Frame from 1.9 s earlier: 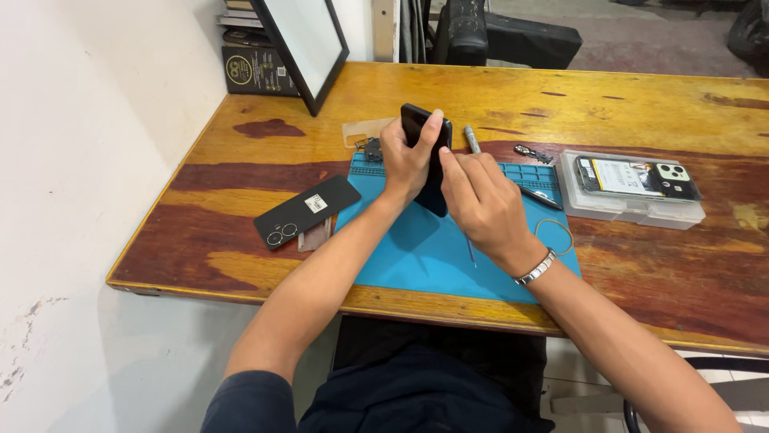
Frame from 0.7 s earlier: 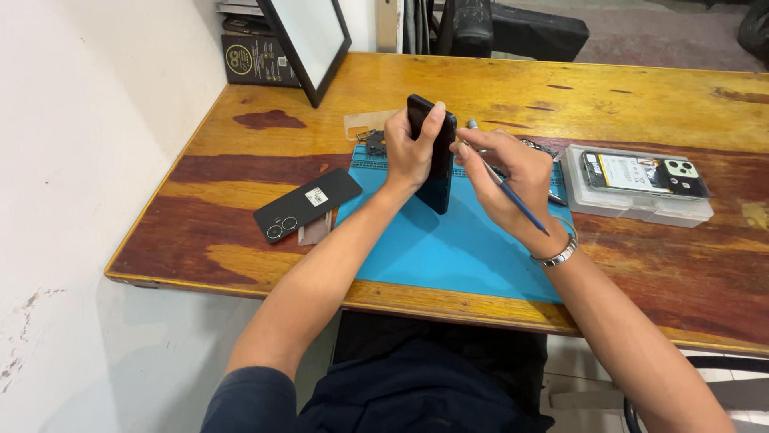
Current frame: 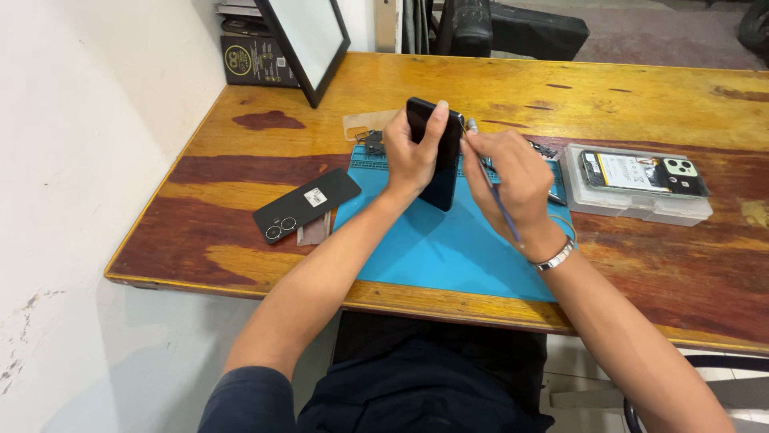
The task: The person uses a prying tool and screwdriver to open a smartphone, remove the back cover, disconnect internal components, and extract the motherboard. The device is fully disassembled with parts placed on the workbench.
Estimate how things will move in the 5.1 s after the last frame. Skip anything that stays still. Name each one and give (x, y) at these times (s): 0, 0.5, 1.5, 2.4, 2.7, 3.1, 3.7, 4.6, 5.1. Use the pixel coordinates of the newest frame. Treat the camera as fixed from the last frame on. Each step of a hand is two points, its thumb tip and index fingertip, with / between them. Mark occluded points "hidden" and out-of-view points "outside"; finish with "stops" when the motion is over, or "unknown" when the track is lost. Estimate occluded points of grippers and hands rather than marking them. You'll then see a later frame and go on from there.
black smartphone with exposed battery: (439, 154) (434, 155) (434, 170) (436, 177) (436, 181) (454, 187) (449, 161) (485, 169) (500, 155)
blue-handled metal prying tool: (494, 192) (510, 183) (512, 180) (514, 182) (509, 188) (507, 187) (499, 194) (594, 186) (577, 164)
left hand: (441, 107)/(438, 125) (453, 126)/(430, 136) (433, 131)/(428, 150) (435, 140)/(429, 158) (435, 147)/(428, 164) (461, 160)/(447, 173) (423, 124)/(451, 132) (436, 142)/(490, 143) (475, 113)/(524, 129)
right hand: (465, 142)/(471, 137) (475, 151)/(477, 141) (472, 162)/(468, 156) (474, 166)/(468, 163) (472, 175)/(468, 172) (477, 170)/(475, 166) (471, 178)/(462, 175) (553, 187)/(545, 178) (546, 171)/(541, 167)

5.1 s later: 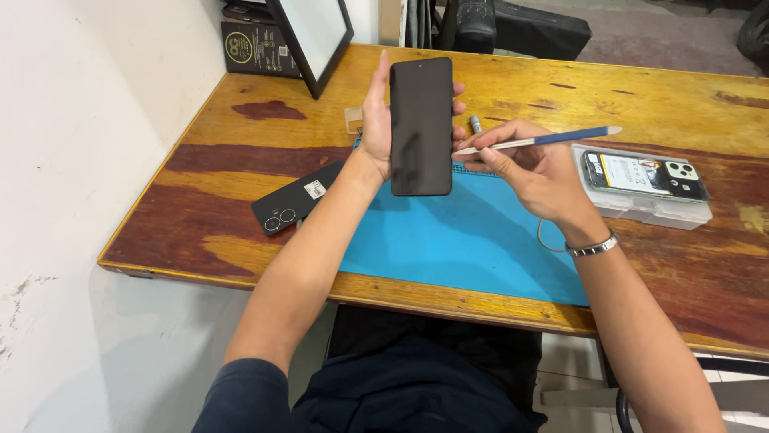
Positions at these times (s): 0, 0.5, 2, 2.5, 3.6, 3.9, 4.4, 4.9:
black smartphone with exposed battery: (422, 126) (454, 124) (470, 140) (451, 115) (465, 106) (482, 113) (509, 147) (501, 152)
blue-handled metal prying tool: (537, 141) (575, 149) (571, 180) (575, 149) (613, 117) (602, 150) (574, 173) (578, 166)
left hand: (377, 53)/(459, 85) (401, 52)/(492, 78) (465, 66)/(520, 108) (396, 60)/(467, 74) (408, 44)/(484, 62) (444, 40)/(500, 72) (490, 77)/(533, 109) (487, 92)/(516, 111)
right hand: (486, 152)/(481, 145) (517, 162)/(508, 152) (517, 199)/(510, 194) (525, 155)/(516, 147) (557, 121)/(544, 123) (552, 136)/(541, 122) (528, 152)/(523, 135) (535, 146)/(528, 129)

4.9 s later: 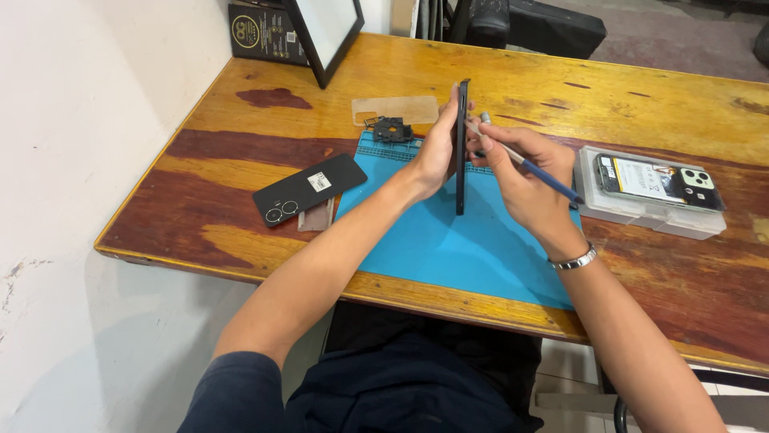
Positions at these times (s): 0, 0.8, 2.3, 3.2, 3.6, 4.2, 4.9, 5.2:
black smartphone with exposed battery: (463, 147) (468, 138) (469, 106) (482, 138) (459, 112) (458, 112) (436, 101) (438, 101)
blue-handled metal prying tool: (524, 162) (542, 136) (541, 149) (529, 173) (545, 150) (524, 162) (512, 167) (512, 174)
left hand: (449, 87)/(479, 107) (472, 104)/(469, 88) (470, 94)/(479, 95) (480, 97)/(486, 151) (451, 81)/(456, 128) (450, 77)/(470, 122) (423, 68)/(452, 93) (427, 66)/(448, 105)
right hand: (485, 141)/(479, 125) (534, 121)/(507, 122) (515, 127)/(495, 125) (486, 159)/(487, 142) (510, 130)/(489, 124) (490, 142)/(474, 134) (477, 152)/(458, 156) (474, 149)/(459, 168)

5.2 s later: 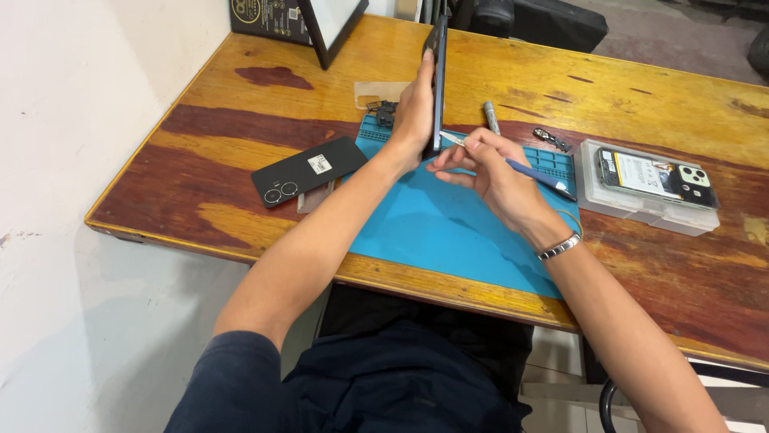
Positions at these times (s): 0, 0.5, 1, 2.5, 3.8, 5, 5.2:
black smartphone with exposed battery: (436, 89) (447, 98) (445, 90) (438, 100) (418, 67) (453, 98) (447, 104)
blue-handled metal prying tool: (507, 164) (503, 168) (513, 164) (480, 173) (481, 184) (461, 147) (470, 143)
left hand: (426, 52)/(446, 93) (439, 58)/(449, 110) (432, 50)/(465, 92) (440, 52)/(450, 103) (394, 28)/(436, 60) (405, 39)/(466, 82) (407, 40)/(465, 83)
right hand: (470, 137)/(455, 156) (465, 148)/(460, 166) (473, 140)/(461, 160) (450, 152)/(447, 138) (448, 159)/(456, 154) (446, 160)/(482, 123) (456, 151)/(481, 129)

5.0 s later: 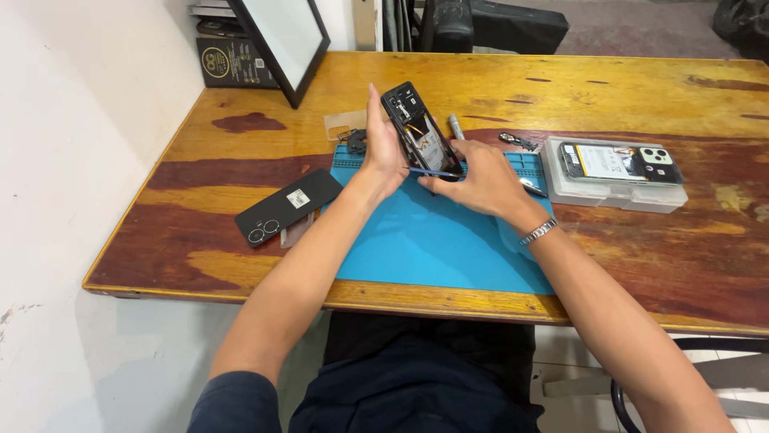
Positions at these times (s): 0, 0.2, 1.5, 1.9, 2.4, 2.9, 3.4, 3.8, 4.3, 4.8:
black smartphone with exposed battery: (421, 131) (416, 137) (381, 123) (378, 121) (364, 104) (359, 103) (378, 111) (426, 144) (429, 145) (425, 150)
blue-handled metal prying tool: (435, 173) (442, 169) (473, 140) (464, 141) (466, 153) (465, 152) (489, 122) (445, 165) (455, 166) (522, 146)
black plastic phone mid-frame: (423, 131) (427, 130) (454, 106) (450, 117) (446, 143) (442, 139) (451, 145) stops
small bent flex cable: hidden hidden (377, 118) (374, 119) (356, 107) (349, 108) (370, 114) (384, 125) (402, 139) (420, 152)
left hand: (368, 87)/(430, 115) (370, 87)/(430, 115) (319, 75)/(380, 86) (315, 74)/(376, 83) (285, 73)/(355, 64) (277, 77)/(343, 64) (311, 62)/(378, 71) (394, 76)/(441, 102) (400, 83)/(452, 105) (405, 78)/(458, 122)
right hand: (423, 188)/(452, 148) (430, 179)/(452, 154) (459, 154)/(492, 99) (459, 158)/(489, 106) (458, 176)/(472, 117) (454, 167)/(464, 117) (468, 144)/(485, 121) (439, 171)/(442, 142) (442, 155)/(449, 156) (504, 118)/(465, 136)

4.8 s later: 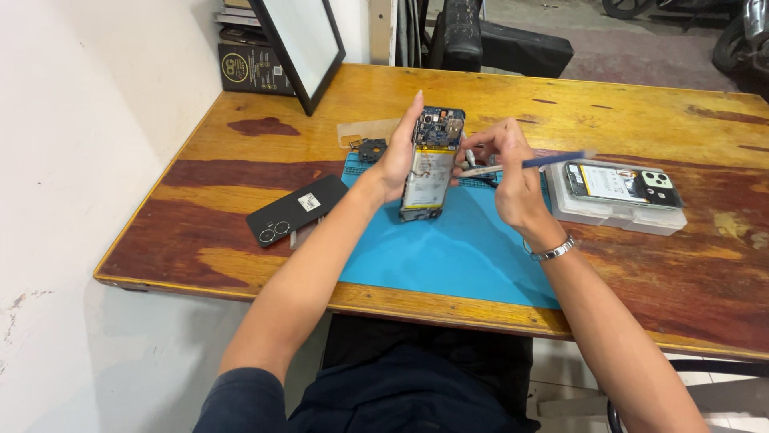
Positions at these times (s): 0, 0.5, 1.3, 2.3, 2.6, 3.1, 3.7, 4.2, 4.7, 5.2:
black smartphone with exposed battery: (431, 164) (418, 173) (421, 172) (422, 173) (423, 173) (385, 136) (370, 127) (391, 138) (407, 156) (421, 161)
blue-handled metal prying tool: (526, 164) (509, 173) (492, 175) (488, 158) (491, 155) (439, 223) (539, 160) (508, 170) (521, 177) hidden
small bent flex cable: (427, 166) (412, 172) (415, 172) (420, 173) (424, 243) (424, 243) hidden hidden hidden hidden
black-handled cleaning brush: (488, 182) (488, 182) (488, 182) (488, 182) (488, 182) (488, 182) (488, 182) (502, 194) (510, 202) (447, 169)
left hand: (416, 96)/(464, 139) (419, 98)/(458, 154) (424, 99)/(451, 161) (428, 101)/(457, 164) (428, 99)/(460, 161) (339, 69)/(392, 102) (313, 72)/(373, 89) (335, 70)/(422, 101) (372, 78)/(446, 130) (412, 90)/(461, 139)
right hand: (511, 137)/(472, 152) (476, 151)/(462, 166) (460, 158)/(454, 154) (479, 138)/(459, 149) (494, 127)/(470, 151) (432, 239)/(425, 225) (528, 163)/(531, 152) (512, 194)/(517, 182) (530, 204)/(506, 191) (454, 179)/(461, 183)

